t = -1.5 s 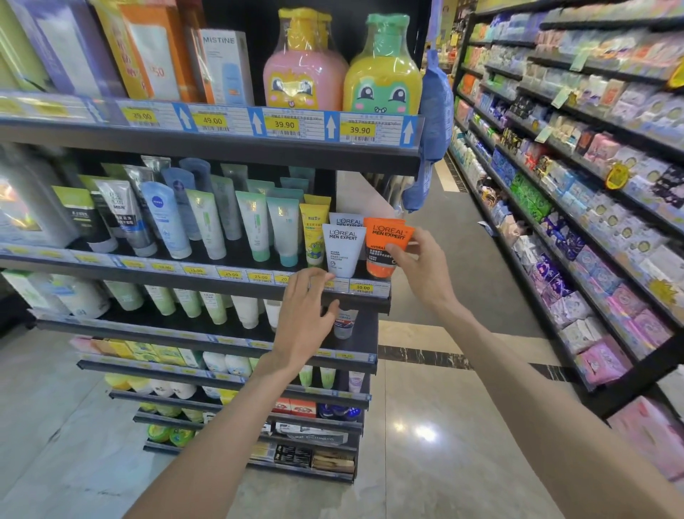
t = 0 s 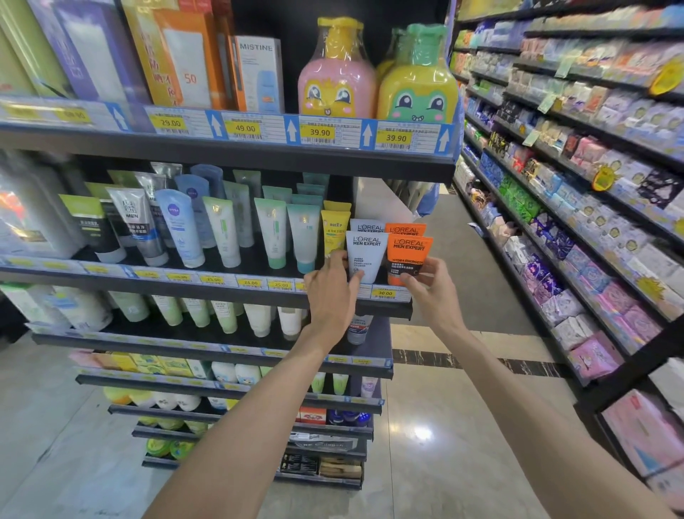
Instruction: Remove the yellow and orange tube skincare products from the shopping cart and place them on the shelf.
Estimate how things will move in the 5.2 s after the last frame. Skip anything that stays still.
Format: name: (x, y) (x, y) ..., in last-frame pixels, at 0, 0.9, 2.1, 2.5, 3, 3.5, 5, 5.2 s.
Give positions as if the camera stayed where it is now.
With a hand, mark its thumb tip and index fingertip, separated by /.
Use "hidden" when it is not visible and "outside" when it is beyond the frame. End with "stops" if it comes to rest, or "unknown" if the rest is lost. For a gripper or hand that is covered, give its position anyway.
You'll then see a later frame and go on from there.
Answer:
left hand: (360, 269)/(346, 256) (329, 274)/(323, 260) (279, 248)/(263, 244) (277, 250)/(260, 240) (238, 252)/(229, 237) (231, 251)/(211, 240) (198, 251)/(175, 242) (200, 250)/(177, 240)
right hand: (403, 272)/(416, 261) (399, 278)/(409, 267) (290, 272)/(301, 256) (293, 272)/(303, 257) (285, 266)/(296, 252) (288, 267)/(298, 254) (289, 270)/(296, 260) (289, 270)/(295, 260)

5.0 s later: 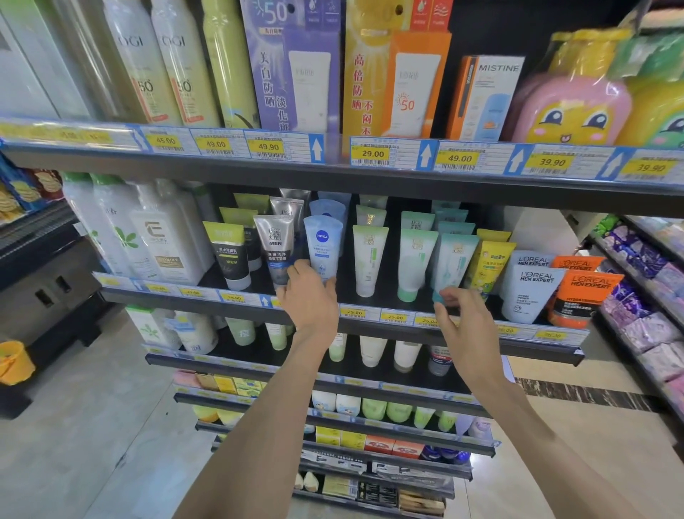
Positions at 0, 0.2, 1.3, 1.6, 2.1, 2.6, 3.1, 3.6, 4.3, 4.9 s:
left hand: (330, 279)/(307, 270) (332, 278)/(309, 268) (293, 273)/(266, 260) (294, 269)/(263, 256) (295, 341)/(278, 324) (306, 383)/(295, 366) (291, 362)/(281, 347) (308, 345)/(291, 336) (310, 340)/(298, 342) (308, 354)/(294, 341)
right hand: (440, 305)/(443, 294) (440, 305)/(442, 294) (439, 306)/(442, 297) (437, 306)/(442, 296) (432, 354)/(441, 329) (390, 401)/(403, 378) (352, 396)/(368, 373) (331, 370)/(349, 351) (331, 366)/(350, 348) (331, 372)/(347, 351)

